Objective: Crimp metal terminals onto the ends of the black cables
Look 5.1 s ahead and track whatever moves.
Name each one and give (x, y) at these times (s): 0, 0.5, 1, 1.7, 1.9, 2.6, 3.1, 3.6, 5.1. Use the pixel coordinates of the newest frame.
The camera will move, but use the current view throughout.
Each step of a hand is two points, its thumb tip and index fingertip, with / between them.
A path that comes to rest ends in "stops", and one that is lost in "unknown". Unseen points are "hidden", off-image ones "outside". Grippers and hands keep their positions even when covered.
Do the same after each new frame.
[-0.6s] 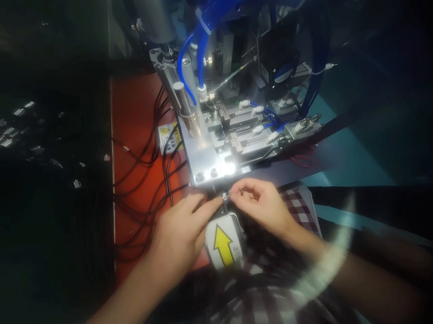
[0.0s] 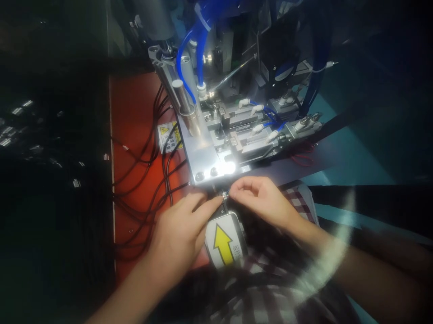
right hand: (230, 193)/(231, 199) (229, 191)/(230, 198) (230, 192)/(231, 199) (227, 193)/(232, 199) (228, 192)/(231, 199) (236, 194)/(233, 200) (231, 190)/(230, 198) (229, 188)/(230, 197) (235, 195)/(231, 190)

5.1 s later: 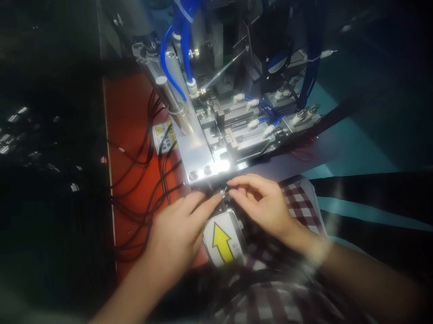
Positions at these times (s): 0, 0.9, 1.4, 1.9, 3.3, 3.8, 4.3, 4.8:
right hand: (232, 193)/(228, 188) (242, 188)/(233, 184) (235, 200)/(220, 190) (235, 195)/(225, 186) (231, 192)/(229, 197) (231, 191)/(229, 196) (230, 192)/(231, 200) (232, 192)/(230, 196)

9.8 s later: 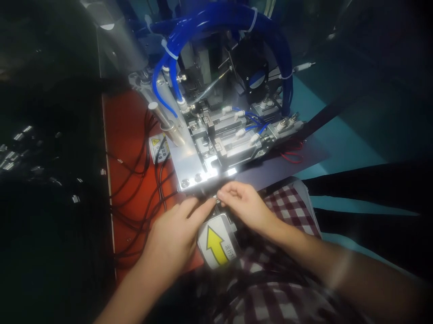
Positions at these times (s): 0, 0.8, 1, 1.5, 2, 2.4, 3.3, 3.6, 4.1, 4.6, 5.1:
black cable with stripped wire ends: (216, 198) (208, 201) (209, 199) (213, 198) (199, 205) (197, 208) (183, 213) (178, 215) (177, 213) (175, 197) (175, 192)
left hand: (195, 217)/(212, 201) (180, 221)/(199, 207) (181, 222)/(202, 205) (184, 218)/(214, 200) (179, 221)/(190, 214) (169, 228)/(188, 214) (143, 244)/(163, 231) (141, 245)/(163, 231) (138, 246)/(162, 232) (140, 224)/(164, 213) (149, 220)/(166, 211)
right hand: (217, 192)/(222, 202) (223, 196)/(224, 206) (223, 197)/(224, 206) (221, 200)/(223, 205) (217, 196)/(222, 204) (233, 207)/(215, 202) (218, 194)/(223, 204) (234, 197)/(232, 206) (260, 221)/(260, 231) (247, 257)/(256, 265) (242, 277)/(252, 283)

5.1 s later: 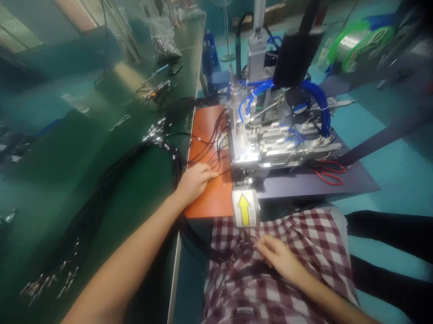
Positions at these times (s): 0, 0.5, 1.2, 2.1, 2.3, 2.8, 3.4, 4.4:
black cable with stripped wire ends: hidden hidden (209, 252) (210, 227) (235, 216) (258, 225) (255, 217) (249, 211)
left hand: (209, 177)/(217, 178) (212, 175)/(216, 175) (191, 267)/(195, 264) (197, 227)/(202, 228) (226, 220)/(225, 229) (255, 231)/(257, 240) (256, 221)/(256, 223) (250, 214)/(247, 216)
right hand: (255, 246)/(262, 256) (234, 259)/(229, 257) (220, 262)/(214, 258) (217, 271)/(205, 261) (230, 279)/(225, 264) (264, 221)/(260, 221) (261, 214)/(262, 220) (252, 210)/(253, 219)

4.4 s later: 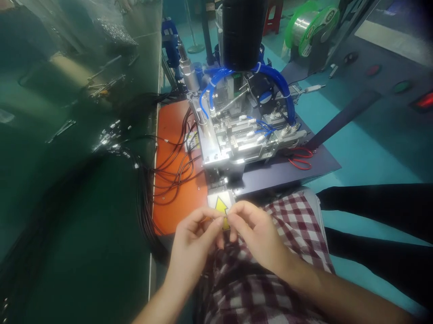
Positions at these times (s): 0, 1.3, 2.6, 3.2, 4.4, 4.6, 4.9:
black cable with stripped wire ends: (224, 216) (216, 214) (219, 186) (218, 193) (217, 189) stops
left hand: (224, 220)/(223, 222) (214, 215)/(214, 219) (220, 183)/(218, 194) (220, 191)/(217, 200) (217, 186)/(213, 197) stops
right hand: (227, 215)/(229, 224) (222, 214)/(224, 224) (226, 185)/(225, 188) (221, 187)/(222, 191) (220, 186)/(220, 188) (218, 185)/(219, 191) (219, 186)/(220, 193)

